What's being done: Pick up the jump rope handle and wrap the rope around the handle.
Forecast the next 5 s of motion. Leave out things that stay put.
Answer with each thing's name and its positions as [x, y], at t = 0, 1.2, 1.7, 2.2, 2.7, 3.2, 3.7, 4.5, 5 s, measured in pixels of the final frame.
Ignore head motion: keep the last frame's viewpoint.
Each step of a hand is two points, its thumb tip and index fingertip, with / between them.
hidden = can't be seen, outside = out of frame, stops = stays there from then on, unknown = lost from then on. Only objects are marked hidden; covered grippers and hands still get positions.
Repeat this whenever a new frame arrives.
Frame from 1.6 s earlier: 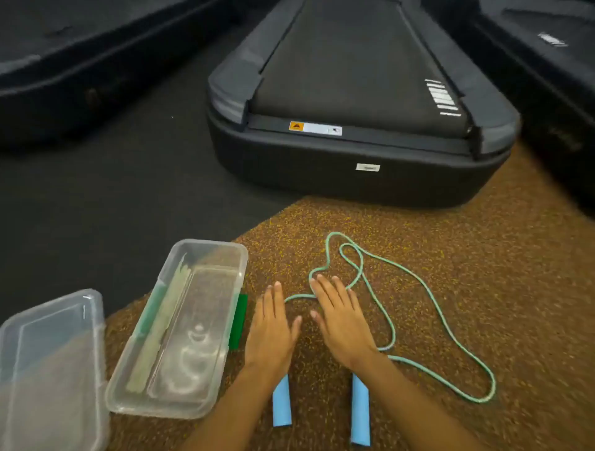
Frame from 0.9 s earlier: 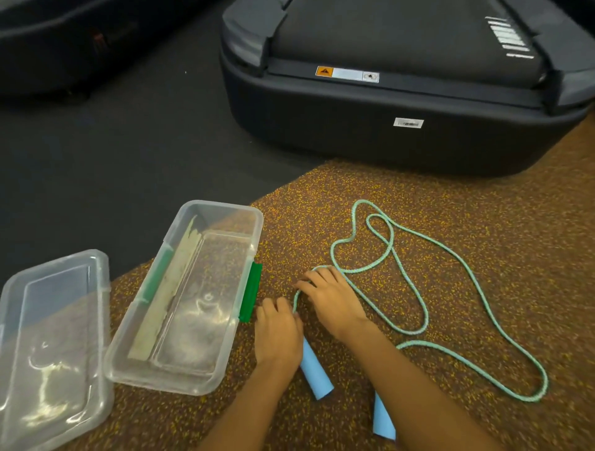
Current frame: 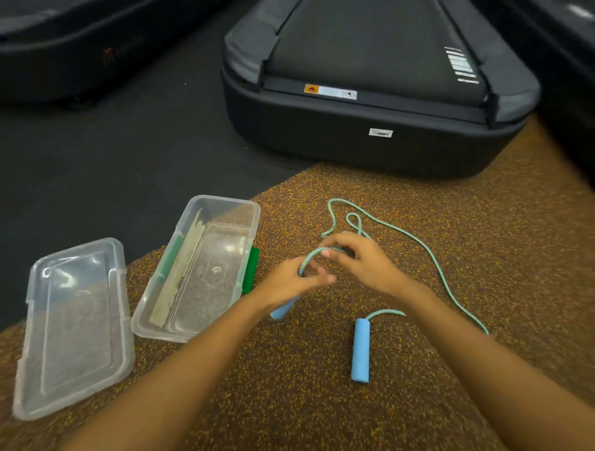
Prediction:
green jump rope with blue handles: [335, 251] [347, 284] [339, 275] [334, 281] [324, 272] [319, 268] [313, 266] [327, 278] [324, 276]
left hand: [334, 278]/[327, 278] [343, 255]/[362, 266] [314, 226]/[340, 228] [338, 253]/[345, 279] [336, 222]/[366, 275] [333, 239]/[357, 247] [297, 206]/[326, 217] [305, 200]/[362, 271] [298, 198]/[363, 268]
right hand: [323, 253]/[317, 249] [338, 260]/[326, 265] [314, 293]/[320, 311] [316, 296]/[325, 290] [332, 239]/[333, 232] [338, 231]/[314, 261] [317, 300]/[329, 333] [309, 240]/[337, 244] [321, 232]/[336, 253]

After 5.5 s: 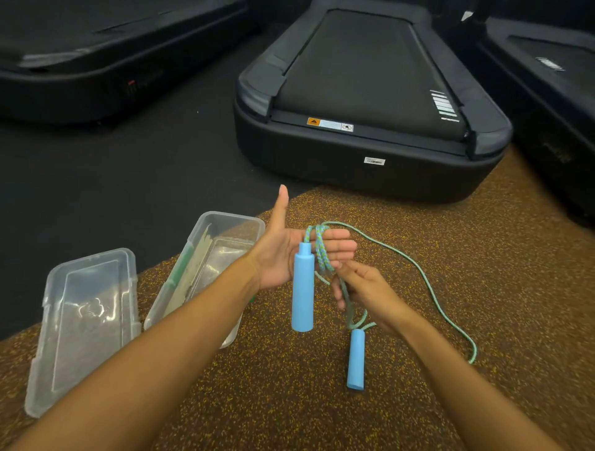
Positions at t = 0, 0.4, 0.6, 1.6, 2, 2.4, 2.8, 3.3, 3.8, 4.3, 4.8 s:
green jump rope with blue handles: [324, 259] [322, 258] [323, 262] [331, 264] [319, 244] [316, 251] [333, 271] [332, 268] [324, 268] [318, 242] [324, 242]
left hand: [289, 189]/[352, 242] [287, 186]/[345, 237] [297, 192]/[349, 247] [305, 196]/[365, 253] [273, 175]/[338, 217] [287, 184]/[337, 234] [318, 200]/[362, 269] [307, 195]/[364, 260] [300, 197]/[358, 260] [272, 178]/[340, 220] [279, 177]/[340, 224]
right hand: [334, 265]/[325, 278] [318, 305]/[329, 316] [323, 287]/[341, 293] [346, 256]/[335, 260] [327, 293]/[326, 301] [323, 282]/[354, 290] [332, 249]/[335, 247] [336, 235]/[337, 234] [334, 238]/[332, 249] [324, 303]/[327, 309] [324, 305]/[360, 308]

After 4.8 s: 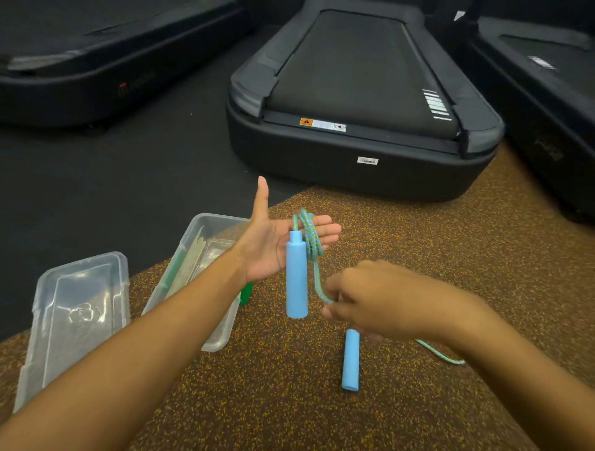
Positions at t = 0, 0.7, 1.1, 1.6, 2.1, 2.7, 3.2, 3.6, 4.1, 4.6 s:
green jump rope with blue handles: [313, 243] [322, 271] [317, 260] [304, 235] [316, 248] [328, 276] [315, 253] [303, 241] [315, 258] [323, 276]
left hand: [268, 178]/[332, 224] [299, 193]/[357, 267] [285, 187]/[352, 247] [253, 173]/[326, 213] [279, 180]/[346, 237] [308, 200]/[366, 273] [282, 186]/[335, 238] [260, 179]/[327, 223] [296, 205]/[343, 251] [305, 206]/[357, 268]
right hand: [313, 306]/[349, 309] [313, 233]/[322, 231] [327, 230]/[321, 239] [319, 285]/[312, 300] [308, 272]/[332, 275] [320, 244]/[322, 235] [332, 259]/[322, 276] [326, 328]/[335, 341] [307, 278]/[318, 278] [310, 246]/[320, 239]

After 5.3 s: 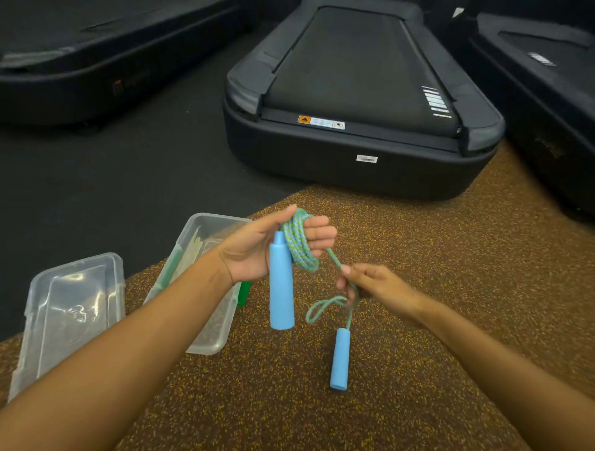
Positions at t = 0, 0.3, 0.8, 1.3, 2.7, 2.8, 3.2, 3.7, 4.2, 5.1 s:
green jump rope with blue handles: [300, 247] [297, 234] [320, 254] [329, 274] [312, 225] [312, 226] [324, 246] [336, 285] [341, 293] [328, 252]
left hand: [303, 209]/[333, 223] [290, 197]/[321, 208] [316, 209]/[346, 237] [322, 200]/[368, 265] [264, 156]/[337, 198] [266, 160]/[334, 202] [294, 179]/[340, 231] [322, 198]/[365, 270] [340, 209]/[377, 294] [280, 179]/[344, 231]
right hand: [341, 270]/[337, 290] [335, 319]/[347, 334] [315, 254]/[332, 258] [317, 246]/[322, 224] [326, 292]/[323, 300] [320, 297]/[322, 308] [313, 284]/[334, 291] [324, 278]/[333, 262] [329, 282]/[346, 245] [313, 318]/[312, 314]

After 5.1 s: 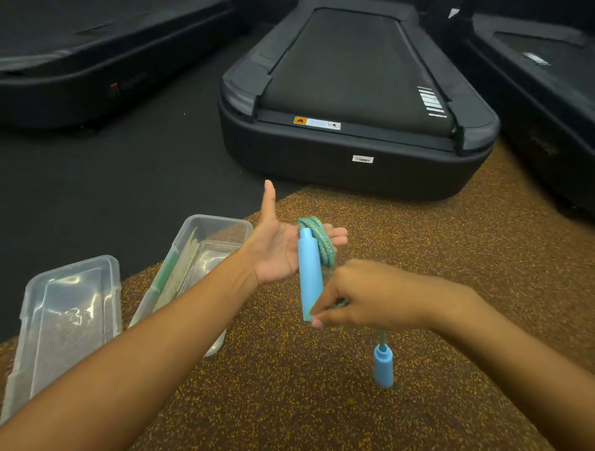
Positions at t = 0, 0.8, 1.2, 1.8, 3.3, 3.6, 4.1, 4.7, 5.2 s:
green jump rope with blue handles: [323, 252] [326, 253] [325, 258] [308, 240] [299, 215] [298, 227] [321, 266] [315, 259] [299, 217]
left hand: [274, 180]/[339, 231] [331, 220]/[350, 225] [333, 223]/[354, 230] [295, 175]/[329, 215] [246, 149]/[322, 186] [257, 157]/[317, 204] [326, 198]/[355, 264] [327, 227]/[352, 247] [294, 181]/[322, 184]
right hand: [307, 318]/[307, 315] [351, 279]/[356, 281] [330, 246]/[307, 237] [312, 285]/[327, 298] [309, 270]/[306, 285] [308, 286]/[314, 288] [319, 244]/[322, 232] [330, 219]/[324, 217] [319, 271]/[307, 283]

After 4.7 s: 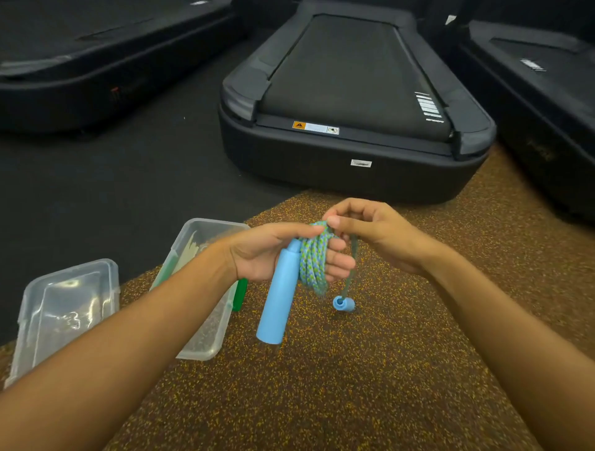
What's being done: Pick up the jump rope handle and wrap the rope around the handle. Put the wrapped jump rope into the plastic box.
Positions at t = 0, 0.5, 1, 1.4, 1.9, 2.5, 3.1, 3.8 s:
green jump rope with blue handles: [313, 263] [297, 221] [291, 217] [308, 253] [309, 274] [302, 280] [307, 270] [272, 259]
left hand: [326, 232]/[350, 251] [292, 186]/[320, 188] [272, 169]/[307, 195] [310, 235]/[331, 243] [335, 264]/[343, 272] [330, 244]/[319, 265] [329, 251]/[325, 260] [270, 248]/[273, 248]
right hand: [328, 223]/[322, 221] [317, 274]/[306, 286] [310, 269]/[318, 280] [320, 258]/[319, 250] [325, 254]/[319, 238] [312, 249]/[298, 245] [312, 239]/[308, 236] [277, 248]/[283, 224]

